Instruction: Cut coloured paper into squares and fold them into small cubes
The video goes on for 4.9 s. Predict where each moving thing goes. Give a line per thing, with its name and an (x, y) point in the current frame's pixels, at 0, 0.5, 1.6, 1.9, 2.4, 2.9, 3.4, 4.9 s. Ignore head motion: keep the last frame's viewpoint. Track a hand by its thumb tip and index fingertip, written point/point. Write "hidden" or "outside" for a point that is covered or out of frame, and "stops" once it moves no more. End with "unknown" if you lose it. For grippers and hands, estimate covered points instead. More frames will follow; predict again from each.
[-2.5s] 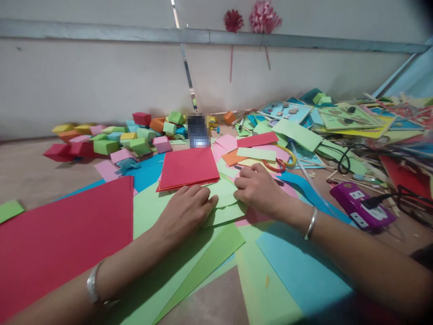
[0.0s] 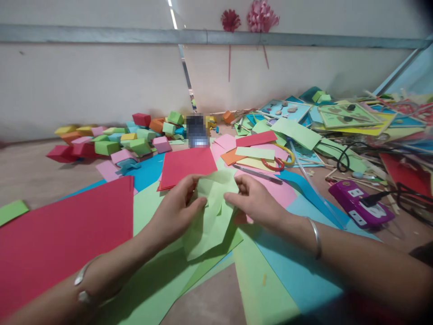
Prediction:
light green origami paper: (212, 211) (217, 204) (216, 207) (216, 205) (212, 202) (195, 204) (206, 204) (208, 207)
left hand: (210, 197)/(210, 183) (206, 196)/(213, 181) (198, 206)/(199, 210) (180, 213)/(183, 223) (179, 216)/(179, 223) (144, 218)/(153, 227) (189, 191)/(202, 183) (204, 194)/(209, 185)
right hand: (223, 198)/(225, 189) (224, 198)/(219, 180) (230, 202)/(233, 205) (242, 211)/(247, 215) (236, 193)/(233, 199) (223, 207)/(224, 212) (219, 210)/(222, 207) (214, 223)/(217, 209)

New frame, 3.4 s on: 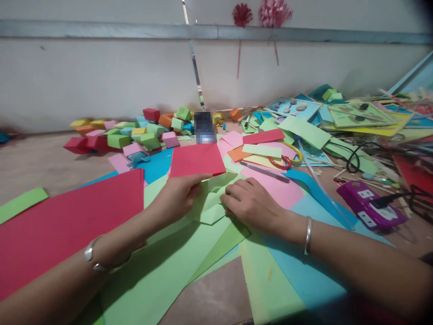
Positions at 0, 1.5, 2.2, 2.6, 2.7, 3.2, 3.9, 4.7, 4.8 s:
light green origami paper: (212, 199) (214, 201) (219, 192) (214, 193) (214, 193) (214, 193) (207, 186) (170, 163) (173, 166)
left hand: (197, 185)/(209, 178) (212, 188)/(217, 180) (210, 213)/(218, 226) (219, 221)/(231, 232) (221, 219)/(233, 230) (250, 256)/(240, 268) (234, 226)/(237, 237) (186, 178)/(191, 163) (189, 178)/(193, 163)
right hand: (225, 205)/(228, 203) (220, 217)/(223, 204) (226, 200)/(228, 211) (225, 210)/(230, 222) (230, 203)/(233, 214) (243, 175)/(236, 178) (230, 189)/(232, 195) (194, 182)/(203, 176) (199, 173)/(201, 163)

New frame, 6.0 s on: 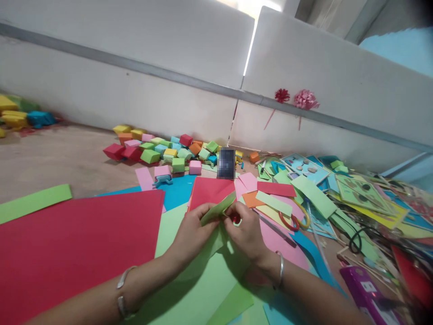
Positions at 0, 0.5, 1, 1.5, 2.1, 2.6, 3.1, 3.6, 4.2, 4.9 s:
light green origami paper: (219, 215) (215, 216) (220, 229) (230, 225) (226, 229) (225, 231) (227, 235) (228, 239) (224, 242) (221, 249)
left hand: (224, 216)/(226, 212) (217, 211)/(219, 208) (220, 217)/(222, 215) (221, 214)/(217, 209) (218, 204)/(216, 202) (222, 210)/(216, 209) (222, 211)/(217, 214) (222, 210)/(220, 215) (225, 215)/(225, 219) (227, 222)/(232, 224)
right hand: (227, 216)/(226, 219) (225, 217)/(219, 219) (224, 217)/(226, 206) (232, 205)/(228, 203) (227, 210)/(223, 210) (228, 215)/(218, 209) (229, 209)/(231, 214) (235, 215)/(232, 218) (232, 218)/(229, 216) (233, 226)/(232, 230)

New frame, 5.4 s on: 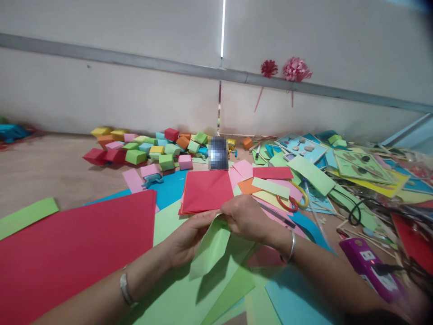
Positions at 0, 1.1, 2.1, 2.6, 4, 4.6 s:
light green origami paper: (212, 244) (214, 194) (207, 196) (211, 201) (219, 199) (220, 200)
left hand: (223, 215)/(226, 217) (221, 211)/(218, 209) (210, 201)/(207, 198) (212, 209)/(215, 199) (217, 211)/(204, 200) (215, 209)/(214, 200)
right hand: (226, 217)/(229, 223) (213, 201)/(214, 208) (217, 207)/(221, 208) (214, 205)/(216, 210) (226, 198)/(223, 200) (226, 199)/(218, 196)

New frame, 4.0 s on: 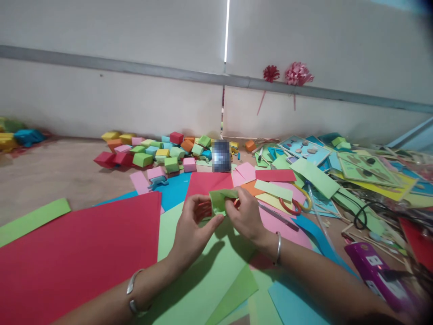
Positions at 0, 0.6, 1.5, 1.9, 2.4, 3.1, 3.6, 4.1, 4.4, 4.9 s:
light green origami paper: (223, 201) (223, 202) (221, 212) (223, 216) (223, 214) (220, 222) (221, 222) (221, 217) (219, 218) (216, 214)
left hand: (221, 212)/(208, 202) (218, 211)/(218, 202) (214, 202)/(214, 203) (217, 206)/(216, 208) (219, 213)/(216, 215) (211, 218)/(213, 220) (219, 219)/(217, 216) (218, 211)/(217, 210) (215, 218)/(220, 211) (212, 215)/(216, 206)
right hand: (229, 200)/(226, 202) (229, 201)/(221, 198) (227, 205)/(212, 202) (222, 205)/(214, 208) (221, 212)/(226, 214) (227, 219)/(224, 219) (231, 219)/(226, 221) (222, 214)/(226, 214) (229, 210)/(229, 218) (223, 209)/(224, 216)

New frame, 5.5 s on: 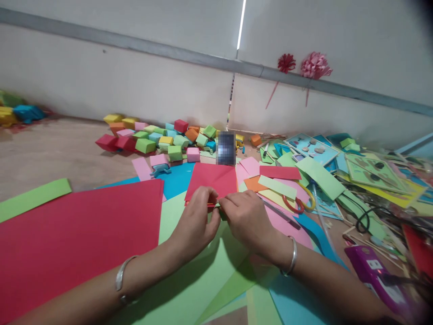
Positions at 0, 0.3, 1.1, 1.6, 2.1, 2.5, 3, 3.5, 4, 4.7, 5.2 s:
light green origami paper: (219, 208) (220, 208) (225, 213) (223, 217) (223, 216) (225, 218) (223, 217) (214, 218) (261, 167) (261, 173) (261, 173)
red paper square: (212, 180) (212, 180) (212, 180) (212, 180) (212, 180) (212, 180) (212, 180) (212, 180) (212, 180) (213, 189) (215, 249)
left hand: (216, 207)/(217, 203) (212, 206)/(215, 203) (218, 200)/(216, 196) (227, 198)/(235, 217) (224, 200)/(235, 221) (226, 202)/(235, 218) (221, 201)/(235, 219) (211, 193)/(233, 215) (245, 258)/(245, 256) (245, 259)/(244, 256) (213, 187)/(233, 205)
right hand: (225, 205)/(223, 210) (226, 203)/(226, 211) (228, 204)/(228, 212) (231, 207)/(231, 214) (228, 212)/(230, 219) (229, 213)/(230, 217) (227, 213)/(222, 203) (227, 216)/(228, 220) (263, 170)/(260, 173) (240, 204)/(238, 209) (268, 240)/(257, 241)

